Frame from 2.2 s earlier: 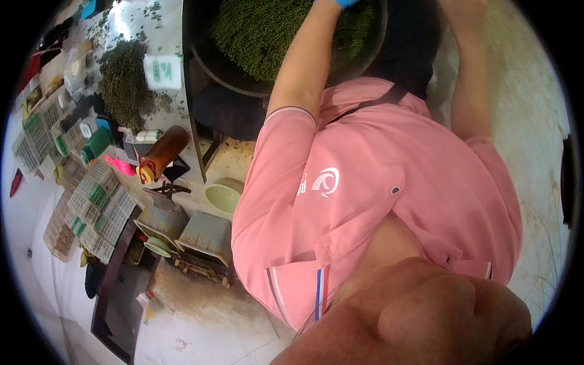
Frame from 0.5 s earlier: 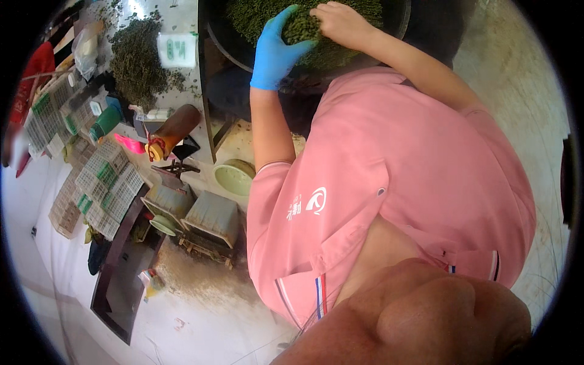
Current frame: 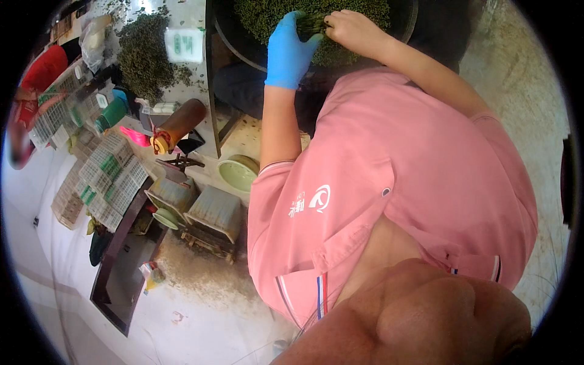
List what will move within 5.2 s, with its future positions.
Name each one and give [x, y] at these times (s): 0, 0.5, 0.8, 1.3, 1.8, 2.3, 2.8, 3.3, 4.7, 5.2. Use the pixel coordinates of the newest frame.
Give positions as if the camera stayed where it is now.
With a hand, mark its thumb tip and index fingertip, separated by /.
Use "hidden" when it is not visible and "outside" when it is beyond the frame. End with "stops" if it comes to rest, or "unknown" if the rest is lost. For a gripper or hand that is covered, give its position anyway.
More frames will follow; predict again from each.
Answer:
small clear plastic bag: [319, 27] [318, 26] [319, 24] [318, 27] [175, 20] hidden hidden hidden hidden hidden
small clear plastic bag: hidden hidden hidden hidden hidden [185, 47] [318, 28] [320, 31] [360, 5] [316, 23]
left hand: [319, 35]/[306, 17] [313, 27]/[290, 13] [316, 30]/[298, 24] [317, 28]/[306, 22] [149, 22]/[154, 10] [217, 44]/[191, 49] [297, 35]/[295, 31] [301, 44]/[297, 39] [342, 55]/[336, 37] [316, 42]/[308, 21]
right hand: [335, 36]/[334, 32] [337, 40]/[334, 36] [333, 39]/[334, 37] [336, 35]/[330, 32] [323, 22]/[309, 10] [331, 22]/[318, 13] [345, 24]/[342, 16] [346, 32]/[345, 23] [374, 5]/outside [326, 27]/[332, 26]

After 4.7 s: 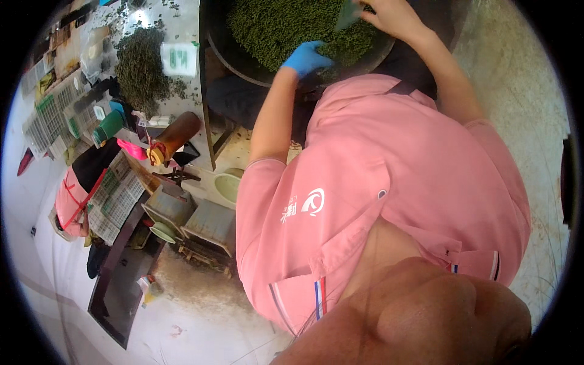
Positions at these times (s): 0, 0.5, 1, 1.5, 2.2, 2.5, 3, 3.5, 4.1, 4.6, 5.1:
small clear plastic bag: [348, 15] [306, 33] [303, 36] [310, 32] [312, 34] [311, 33] [182, 23] hidden hidden hidden hidden
small clear plastic bag: hidden hidden hidden hidden hidden hidden hidden [183, 52] [324, 39] [325, 51] [357, 12]
left hand: [332, 64]/[326, 47] [305, 52]/[298, 31] [309, 48]/[292, 24] [304, 40]/[298, 26] [307, 33]/[298, 23] [311, 36]/[293, 21] [157, 16]/[164, 5] [218, 51]/[190, 56] [307, 51]/[302, 46] [300, 49]/[295, 39] [315, 18]/outside
right hand: [361, 14]/[363, 8] [315, 37]/[322, 36] [319, 40]/[319, 40] [326, 39]/[326, 39] [328, 45]/[328, 43] [329, 43]/[327, 40] [316, 39]/[297, 24] [324, 36]/[312, 27] [345, 41]/[344, 33] [349, 47]/[347, 44] [374, 16]/[368, 13]

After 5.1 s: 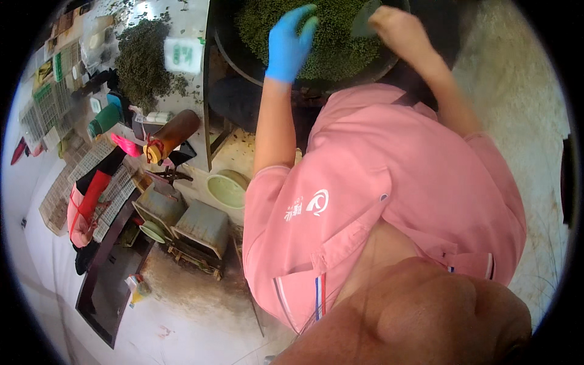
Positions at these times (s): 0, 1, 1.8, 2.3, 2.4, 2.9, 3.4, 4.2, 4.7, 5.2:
small clear plastic bag: [364, 21] [381, 18] [313, 41] [317, 39] [321, 37] [333, 35] [326, 35] [174, 30] hidden hidden
small clear plastic bag: hidden hidden hidden hidden hidden hidden hidden hidden [181, 59] [321, 57]
left hand: [323, 25]/[314, 6] [349, 70]/[348, 50] [323, 52]/[302, 28] [319, 50]/[310, 32] [319, 45]/[311, 32] [328, 53]/[307, 23] [317, 41]/[303, 27] [165, 27]/[157, 24] [215, 55]/[195, 55] [302, 58]/[301, 53]
right hand: [381, 26]/[375, 23] [390, 11]/[393, 7] [323, 47]/[330, 47] [329, 46]/[329, 44] [333, 47]/[332, 45] [343, 44]/[344, 43] [341, 47]/[341, 47] [326, 46]/[315, 36] [328, 40]/[318, 31] [342, 53]/[337, 44]

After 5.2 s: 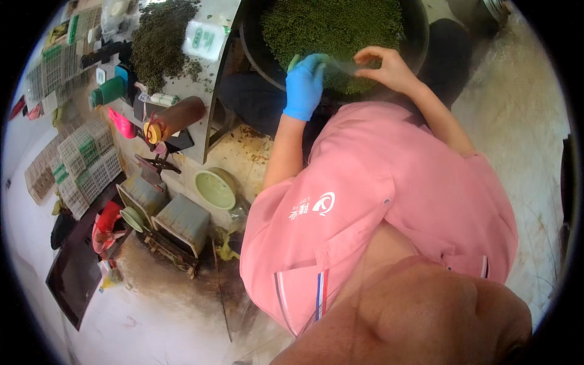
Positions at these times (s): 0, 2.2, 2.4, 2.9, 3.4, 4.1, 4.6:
small clear plastic bag: [340, 68] hidden hidden hidden hidden [340, 42] [323, 49]
left hand: [322, 65]/[323, 60] [400, 25]/[395, 24] [398, 39]/[390, 35] [389, 66]/[388, 51] [370, 75]/[362, 48] [306, 62]/[304, 42] [325, 57]/[313, 31]
right hand: [360, 68]/[357, 58] [477, 39]/[478, 32] [477, 37]/[478, 29] [485, 39]/[486, 32] [470, 35]/[470, 30] [350, 48]/[357, 46] [335, 54]/[341, 54]

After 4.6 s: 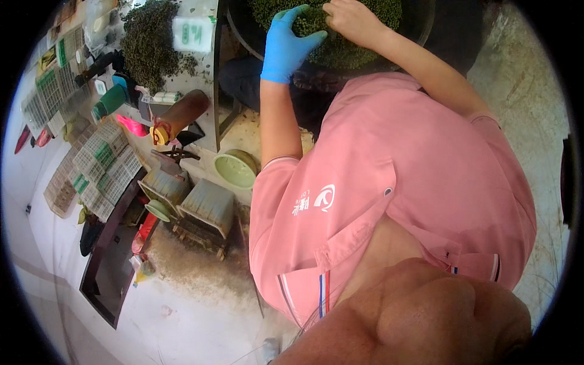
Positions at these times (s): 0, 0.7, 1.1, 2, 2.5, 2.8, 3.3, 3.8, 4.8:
small clear plastic bag: [321, 22] [324, 25] [329, 21] [331, 19] [333, 22] [333, 24] outside outside hidden
small clear plastic bag: hidden hidden hidden hidden hidden hidden hidden [191, 32] [334, 36]
left hand: [322, 32]/[304, 5] [321, 30]/[311, 11] [326, 27]/[308, 10] [327, 24]/[318, 17] [329, 27]/[319, 11] [323, 20]/[314, 15] [169, 2]/[159, 0] [230, 32]/[206, 33] [334, 45]/[337, 37]
right hand: [333, 26]/[340, 26] [341, 33]/[345, 32] [344, 33]/[346, 32] [344, 35]/[348, 31] [342, 39]/[349, 32] [344, 38]/[343, 29] [345, 27]/[336, 14] [352, 21]/[345, 8] [358, 42]/[333, 26]

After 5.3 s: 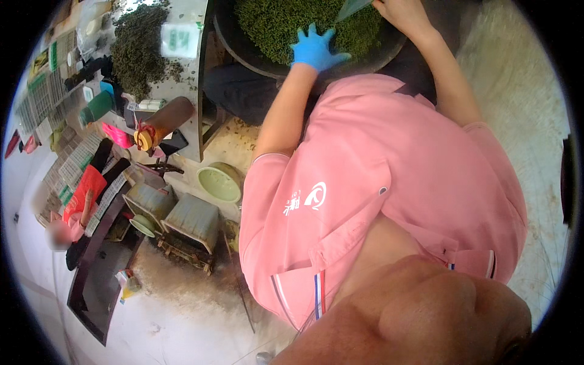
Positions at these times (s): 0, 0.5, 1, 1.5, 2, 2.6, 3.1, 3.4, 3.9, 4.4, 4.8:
small clear plastic bag: [352, 8] [348, 24] [310, 32] [312, 34] [325, 31] [315, 33] [297, 35] outside hidden hidden hidden
small clear plastic bag: hidden hidden hidden hidden hidden hidden hidden hidden [181, 38] [317, 35] [323, 44]
left hand: [347, 58]/[333, 29] [326, 61]/[322, 47] [312, 40]/[303, 20] [312, 42]/[306, 27] [324, 42]/[311, 21] [312, 38]/[300, 32] [285, 23]/[281, 23] outside [218, 43]/[190, 45] [295, 38]/[296, 30] [301, 42]/[295, 35]
right hand: [373, 0]/outside [360, 24]/[363, 20] [322, 36]/[328, 36] [325, 40]/[328, 39] [339, 41]/[339, 40] [331, 47]/[332, 45] [319, 49]/[311, 32] [323, 38]/[309, 20] [328, 40]/[313, 24] [342, 29]/[334, 14] [344, 40]/[346, 38]

